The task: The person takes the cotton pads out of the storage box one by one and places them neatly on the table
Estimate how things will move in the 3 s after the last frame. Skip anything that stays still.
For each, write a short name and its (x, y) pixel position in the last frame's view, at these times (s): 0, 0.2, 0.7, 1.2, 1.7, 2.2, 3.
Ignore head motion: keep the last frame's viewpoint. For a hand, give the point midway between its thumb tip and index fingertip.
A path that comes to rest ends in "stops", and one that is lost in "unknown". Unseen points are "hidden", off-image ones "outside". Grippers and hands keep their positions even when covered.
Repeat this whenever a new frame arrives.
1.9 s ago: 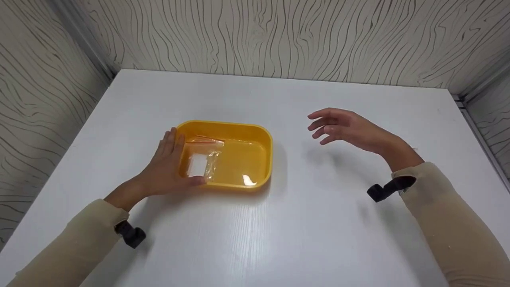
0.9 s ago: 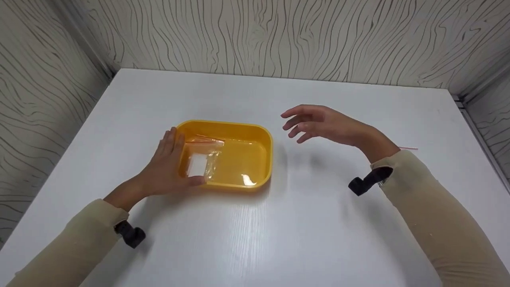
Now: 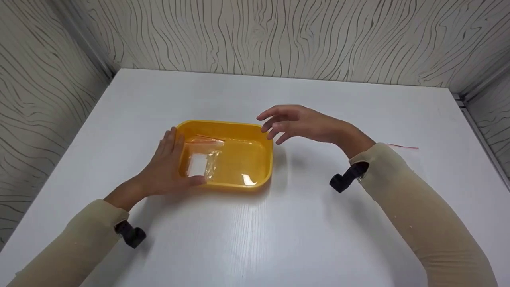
right hand: (271, 132) (266, 133) (254, 136) (243, 134) (233, 134) (228, 137) (224, 143)

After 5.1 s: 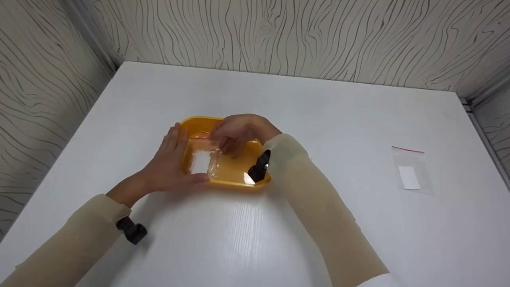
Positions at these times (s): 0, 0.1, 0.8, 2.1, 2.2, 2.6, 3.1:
right hand: (217, 148) (215, 147) (209, 145) (202, 156) (203, 155) (204, 154) (206, 149)

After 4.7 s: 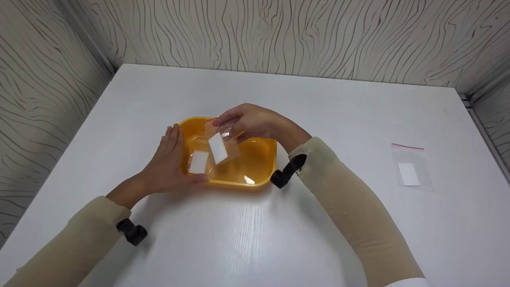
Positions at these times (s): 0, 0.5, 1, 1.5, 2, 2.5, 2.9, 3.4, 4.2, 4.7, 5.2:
clear zip bag with white cotton pad: (222, 143) (225, 143) (229, 141) (238, 139) (245, 139) (255, 140) (264, 140) (278, 140) (292, 140) (302, 141) (314, 142)
right hand: (227, 140) (230, 140) (236, 137) (245, 135) (251, 135) (262, 136) (270, 137) (285, 137) (300, 138) (309, 139) (320, 141)

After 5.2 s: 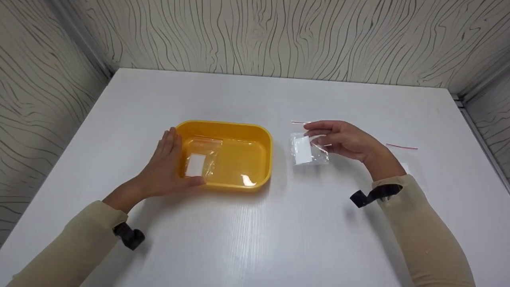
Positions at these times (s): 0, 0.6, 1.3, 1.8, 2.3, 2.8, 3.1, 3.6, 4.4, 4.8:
clear zip bag with white cotton pad: (309, 143) (326, 146) (346, 148) (358, 152) (369, 157) (368, 160) (370, 160) (367, 162) (364, 161) (360, 162)
right hand: (315, 143) (334, 143) (354, 146) (366, 151) (377, 154) (374, 154) (379, 148) (375, 145) (377, 143) (385, 140)

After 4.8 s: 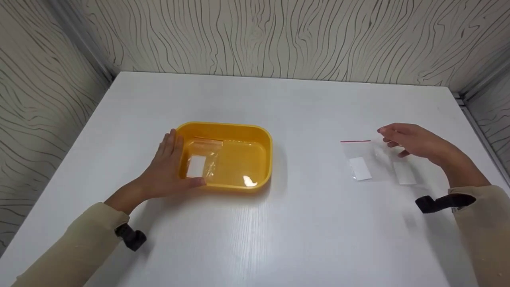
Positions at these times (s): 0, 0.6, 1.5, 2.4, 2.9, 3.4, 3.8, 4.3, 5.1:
right hand: (385, 139) (396, 130) (388, 125) (368, 124) (354, 121) (336, 116) (326, 115) (310, 115) (288, 119)

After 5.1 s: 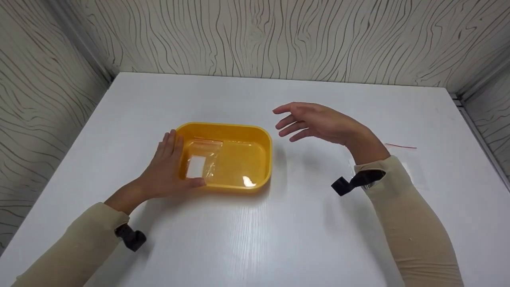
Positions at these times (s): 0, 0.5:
right hand: (287, 120) (276, 123)

